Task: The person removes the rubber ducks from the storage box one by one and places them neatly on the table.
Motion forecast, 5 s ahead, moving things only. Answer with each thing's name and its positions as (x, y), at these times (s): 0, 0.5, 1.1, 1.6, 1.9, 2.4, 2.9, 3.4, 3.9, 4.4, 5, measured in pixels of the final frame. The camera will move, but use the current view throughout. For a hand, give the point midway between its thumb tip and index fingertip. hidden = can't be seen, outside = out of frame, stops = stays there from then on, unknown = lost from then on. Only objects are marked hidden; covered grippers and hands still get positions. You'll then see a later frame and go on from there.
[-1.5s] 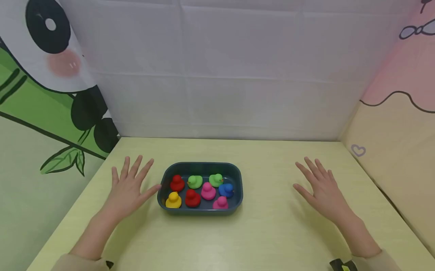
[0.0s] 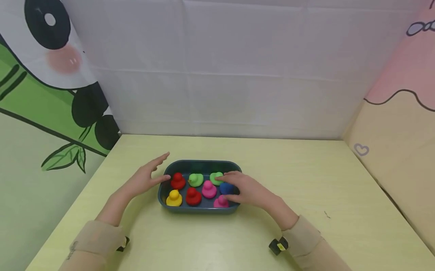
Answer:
pink rubber duck: (222, 202) (222, 202) (222, 202) (221, 200) (224, 195) (237, 178) (253, 164) (262, 157) stops
right hand: (214, 189) (216, 196) (216, 198) (216, 196) (219, 190) (233, 175) (248, 161) (256, 154) (258, 153) (258, 153) (259, 150)

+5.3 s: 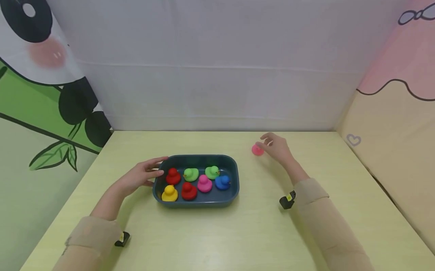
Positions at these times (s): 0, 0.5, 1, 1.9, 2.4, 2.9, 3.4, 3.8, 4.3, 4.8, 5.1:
blue rubber duck: (223, 182) (223, 182) (223, 182) (223, 182) (222, 182) (222, 182) (223, 179) (225, 175) (232, 165) (248, 154) (259, 148)
right hand: (252, 141) (245, 144) (235, 153) (220, 175) (218, 178) (218, 179) (219, 176) (222, 173) (229, 164) (246, 153) (257, 147)

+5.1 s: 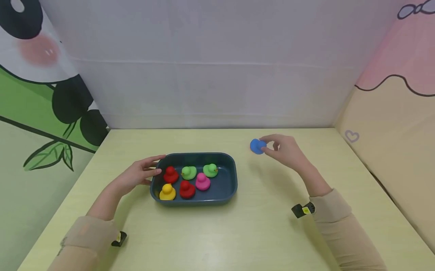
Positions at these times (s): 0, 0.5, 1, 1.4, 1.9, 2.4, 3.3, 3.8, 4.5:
blue rubber duck: (258, 146) (272, 144) (273, 145) stops
right hand: (255, 145) (269, 143) (269, 143) (268, 143) (267, 145) (267, 143) (262, 138) (252, 138) (229, 150)

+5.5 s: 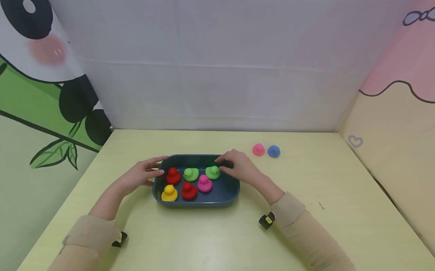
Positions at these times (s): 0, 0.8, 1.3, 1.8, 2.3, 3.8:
green rubber duck: (213, 172) (212, 172) (212, 172) (213, 171) (216, 166) (251, 150)
right hand: (212, 165) (209, 168) (208, 169) (209, 169) (212, 165) (245, 149)

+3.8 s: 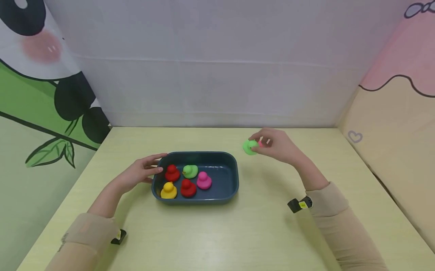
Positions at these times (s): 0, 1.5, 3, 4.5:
green rubber duck: (250, 147) (292, 146) stops
right hand: (245, 146) (286, 143) (284, 146) (269, 139)

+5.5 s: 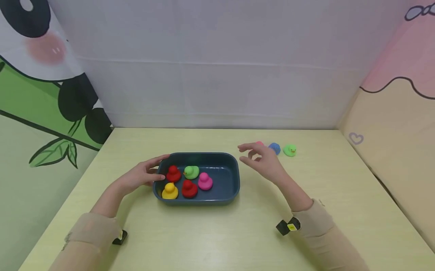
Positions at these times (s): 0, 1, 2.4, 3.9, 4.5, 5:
pink rubber duck: (205, 181) (205, 181) (206, 182) (219, 169) (235, 158) (260, 148)
right hand: (233, 153) (201, 174) (197, 178) (212, 165) (229, 155) (254, 146)

